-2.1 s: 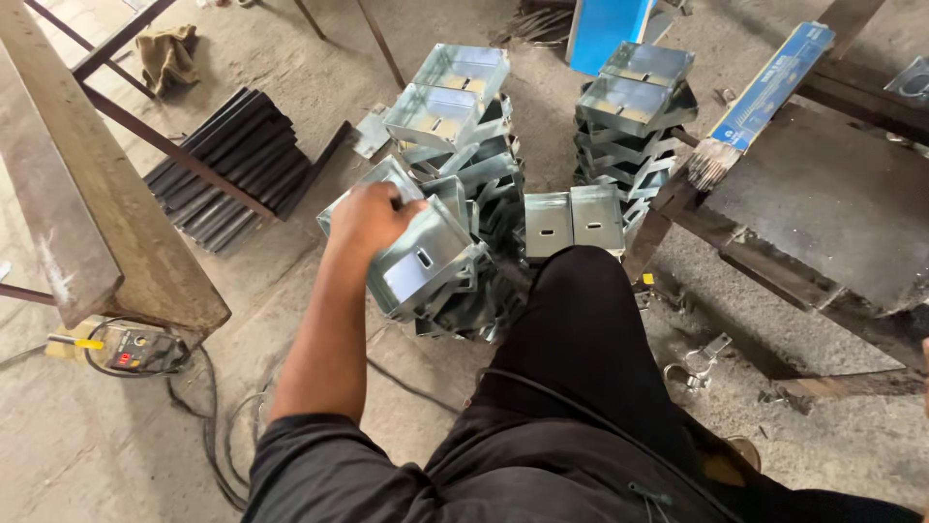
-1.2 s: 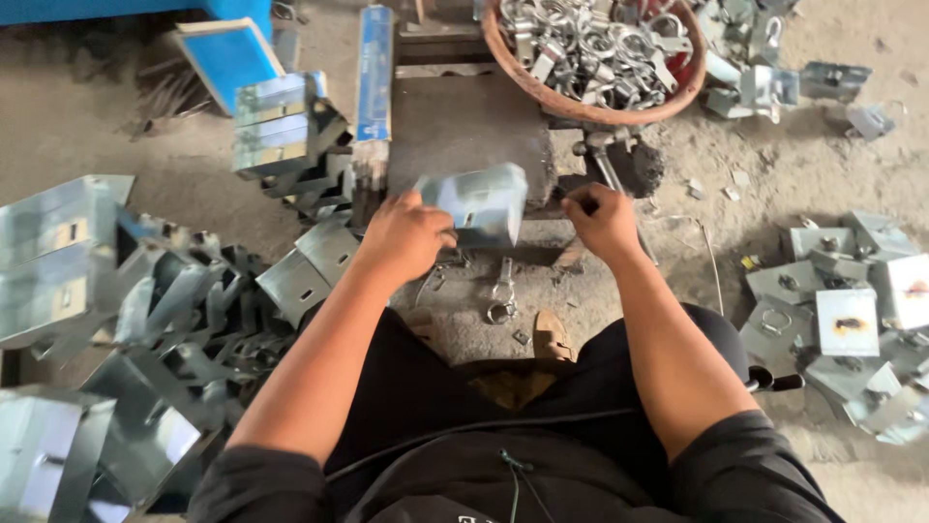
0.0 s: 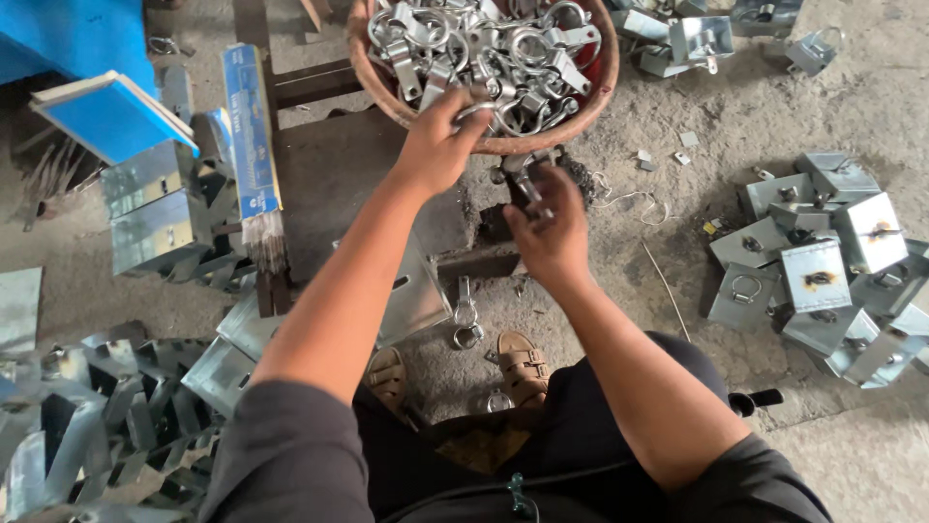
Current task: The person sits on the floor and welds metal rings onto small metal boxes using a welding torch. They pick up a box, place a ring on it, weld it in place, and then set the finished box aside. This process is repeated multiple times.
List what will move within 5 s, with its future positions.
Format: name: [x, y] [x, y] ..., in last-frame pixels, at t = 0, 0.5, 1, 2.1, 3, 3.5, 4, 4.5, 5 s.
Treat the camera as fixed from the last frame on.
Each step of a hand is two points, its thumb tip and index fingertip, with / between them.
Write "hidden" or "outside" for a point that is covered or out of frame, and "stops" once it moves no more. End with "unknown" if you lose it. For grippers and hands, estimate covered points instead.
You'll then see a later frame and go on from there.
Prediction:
slotted galvanized metal box: [406, 293] [406, 293] [406, 293] [406, 293] [362, 217] [381, 196] [375, 188] stops
metal ring with tab: [476, 113] [393, 241] [383, 237] [389, 222] [360, 212] hidden hidden hidden hidden
ball-peen hammer: [525, 189] [525, 189] [532, 167] [446, 265] [531, 183] [538, 206] stops
welding torch (electrode holder): [755, 400] [755, 400] [755, 400] [755, 400] [755, 400] [755, 400] [770, 399] [724, 316] [561, 309]
left hand: [492, 119]/[478, 121] [368, 202]/[374, 203] [373, 211]/[373, 202] [395, 206]/[384, 194] [389, 292]/[376, 269] [372, 181]/[356, 174] [356, 173]/[351, 161] stops
right hand: [507, 216]/[541, 168] [476, 237]/[494, 187] [547, 207]/[559, 179] [475, 306]/[486, 272] [551, 220]/[558, 186] [759, 291]/[794, 277] [797, 374]/[761, 352] [759, 268]/[748, 243] [543, 308]/[590, 281]

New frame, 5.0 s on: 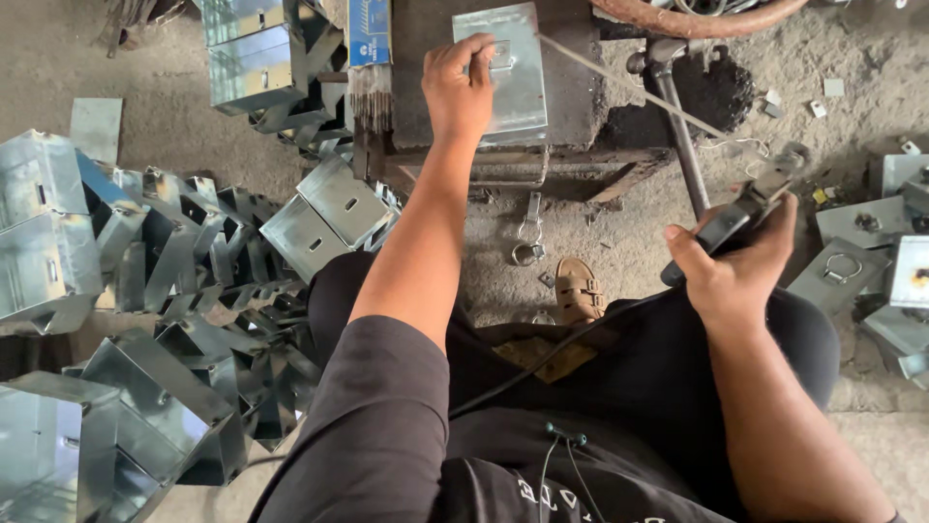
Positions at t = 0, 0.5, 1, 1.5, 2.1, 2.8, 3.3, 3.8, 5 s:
right hand: [676, 227]/[740, 209] [672, 232]/[730, 206] [672, 233]/[726, 204] [676, 231]/[728, 200] [700, 222]/[732, 191] [702, 219]/[730, 186] [709, 212]/[743, 187] [695, 217]/[728, 189] [690, 215]/[724, 191]

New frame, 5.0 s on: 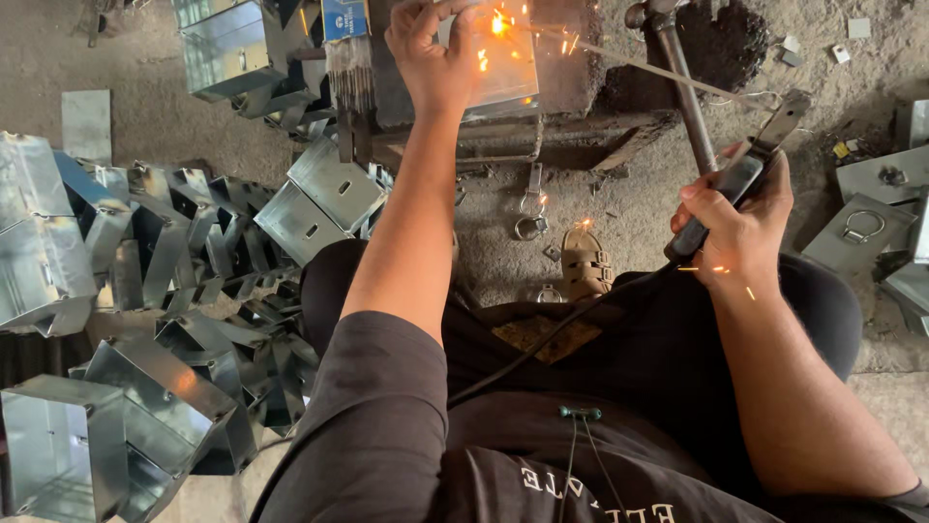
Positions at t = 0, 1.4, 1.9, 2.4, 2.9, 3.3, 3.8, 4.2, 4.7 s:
slotted galvanized metal box: [495, 46] [496, 44] [488, 46] [483, 40] [437, 29] [498, 23] [505, 63] [510, 46] [508, 39]
metal ring with tab: hidden hidden hidden [472, 51] [417, 129] [475, 90] [519, 60] hidden hidden
welding torch (electrode holder): [740, 174] [763, 177] [774, 161] [776, 160] [793, 149] [805, 167] [784, 149] [780, 139] [773, 145]
left hand: [468, 16]/[457, 8] [466, 14]/[456, 13] [446, 15]/[442, 11] [543, 102]/[444, 70] [401, 119]/[496, 99] [451, 90]/[444, 60] [443, 138]/[425, 22] [440, 123]/[427, 8] [440, 119]/[428, 2]
right hand: [693, 188]/[730, 160] [749, 165]/[772, 140] [776, 154]/[780, 126] [787, 141]/[786, 125] [818, 127]/[805, 121] [810, 153]/[832, 134] [749, 164]/[784, 129] [749, 154]/[780, 119] [748, 146]/[764, 133]

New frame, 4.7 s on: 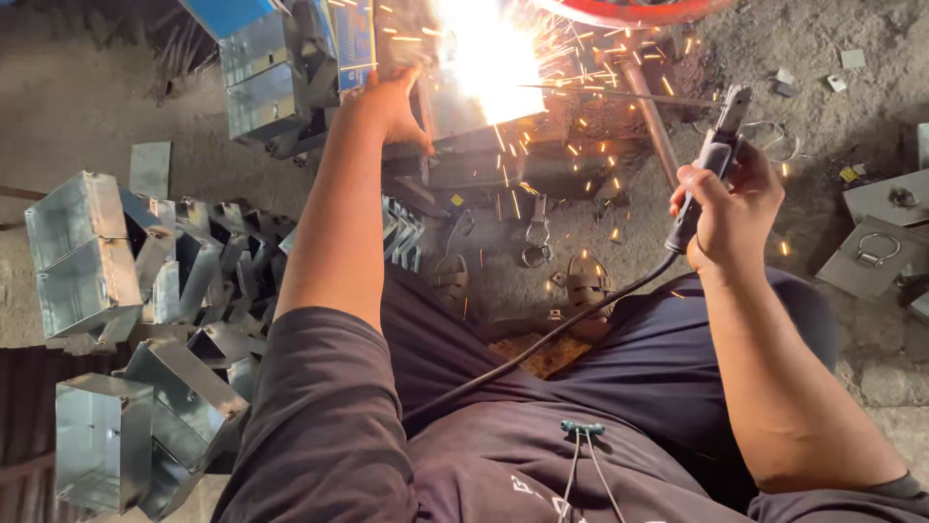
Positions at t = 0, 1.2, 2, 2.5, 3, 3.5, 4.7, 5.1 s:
slotted galvanized metal box: [482, 86] [480, 90] [434, 118] stops
welding torch (electrode holder): [713, 167] [732, 164] [394, 321] [375, 302] [373, 297] [374, 291] [393, 308] [386, 307]
left hand: [425, 157]/[413, 58] [439, 141]/[409, 45] [546, 266]/[548, 201] [558, 255]/[557, 187] stops
right hand: [690, 169]/[704, 157] [728, 161]/[738, 140] [415, 328]/[408, 280] [410, 313]/[402, 268] [410, 307]/[397, 262] [410, 304]/[403, 256] [434, 318]/[420, 276] [428, 317]/[415, 275]

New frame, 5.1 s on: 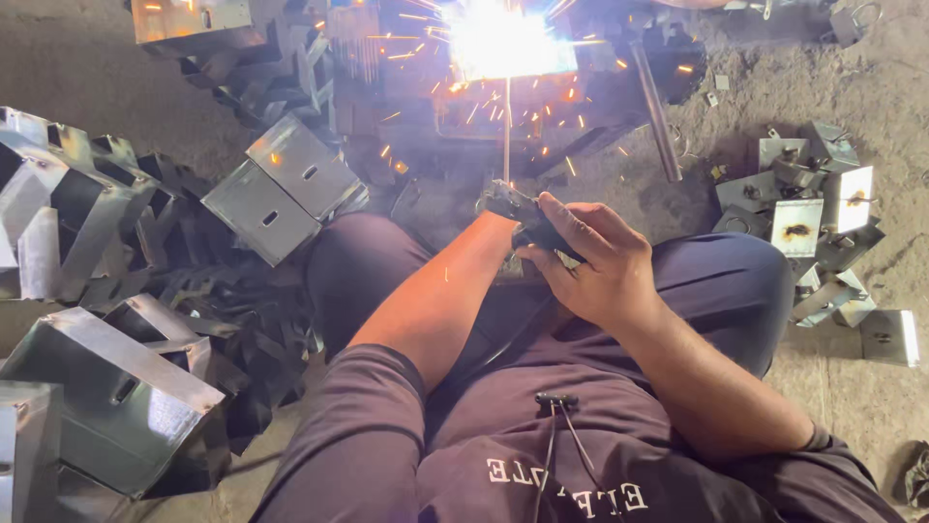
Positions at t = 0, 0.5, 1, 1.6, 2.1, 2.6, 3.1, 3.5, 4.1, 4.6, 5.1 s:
slotted galvanized metal box: [508, 44] [508, 44] [487, 64] [767, 201] [776, 271] stops
metal ring with tab: [529, 29] [529, 29] [587, 64] outside hidden hidden hidden hidden hidden hidden hidden
welding torch (electrode holder): [534, 222] [845, 237] [744, 350] [733, 327] stops
slotted galvanized metal box: [26, 450] [26, 450] [26, 450] [26, 450] [26, 450] [26, 450] outside [333, 215] [466, 131] [442, 134] [442, 134]
left hand: [569, 215]/[568, 154] [500, 136]/[483, 77] [468, 110]/outside [841, 240]/outside [386, 261]/[409, 205] outside outside [238, 140]/[254, 156] [511, 45]/[487, 50] outside outside
right hand: [526, 248]/[546, 195] [891, 242]/[843, 224] [726, 340]/[704, 345] [743, 371]/[715, 397] [832, 254]/[801, 272] [594, 109]/[599, 119] [571, 93]/[573, 103] [557, 120]/[568, 114] [556, 145]/[558, 121] [566, 139]/[571, 110] [572, 138]/[576, 111]

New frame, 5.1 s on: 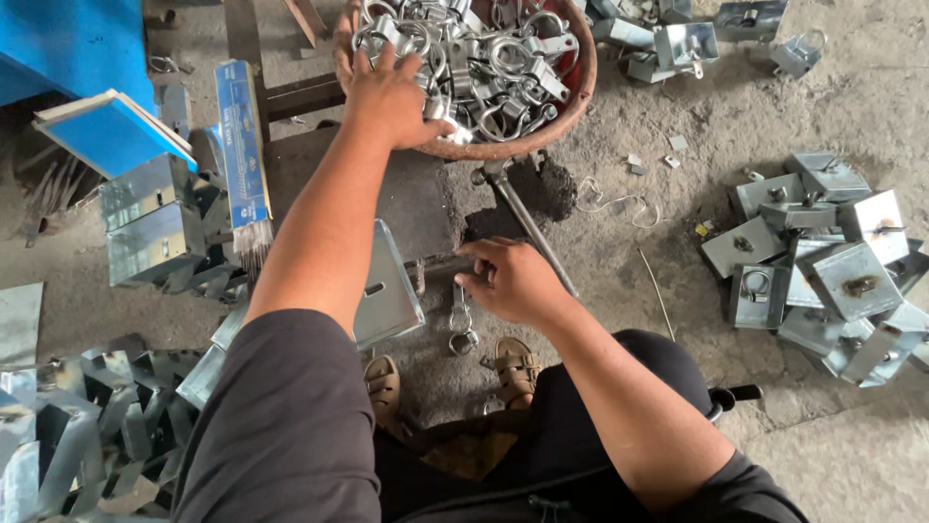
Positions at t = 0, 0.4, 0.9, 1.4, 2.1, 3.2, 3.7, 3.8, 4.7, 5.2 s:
ball-peen hammer: [523, 218] [523, 218] [523, 218] [500, 206] [451, 214] [382, 334] [499, 234] [501, 233] [509, 261] [509, 261]
welding torch (electrode holder): [734, 395] [734, 395] [734, 395] [734, 395] [734, 395] [734, 395] [734, 395] [734, 395] [734, 395] [769, 355]
slotted galvanized metal box: [380, 286] [380, 286] [380, 286] [380, 286] [380, 286] [377, 281] [346, 271] [343, 261] [358, 234] [350, 226]
metal ring with tab: hidden hidden [424, 289] [339, 286] [345, 274] [359, 270] [326, 283] [295, 222] [347, 226] [339, 217]
left hand: [447, 140]/[414, 108] [436, 161]/[404, 114] [418, 265]/[422, 270] [334, 250]/[334, 248] [330, 240]/[336, 230] [339, 249]/[338, 231] [313, 268]/[299, 256] [323, 287]/[309, 284] [337, 218]/[330, 212] [324, 213]/[321, 209]
right hand: [461, 283]/[461, 254] [466, 281]/[468, 252] [462, 291]/[452, 273] [508, 249]/[526, 209] [478, 274]/[494, 242] [428, 343]/[425, 317] [533, 264]/[543, 236] [543, 262]/[546, 234] [734, 352]/[774, 347] [810, 359]/[781, 339]

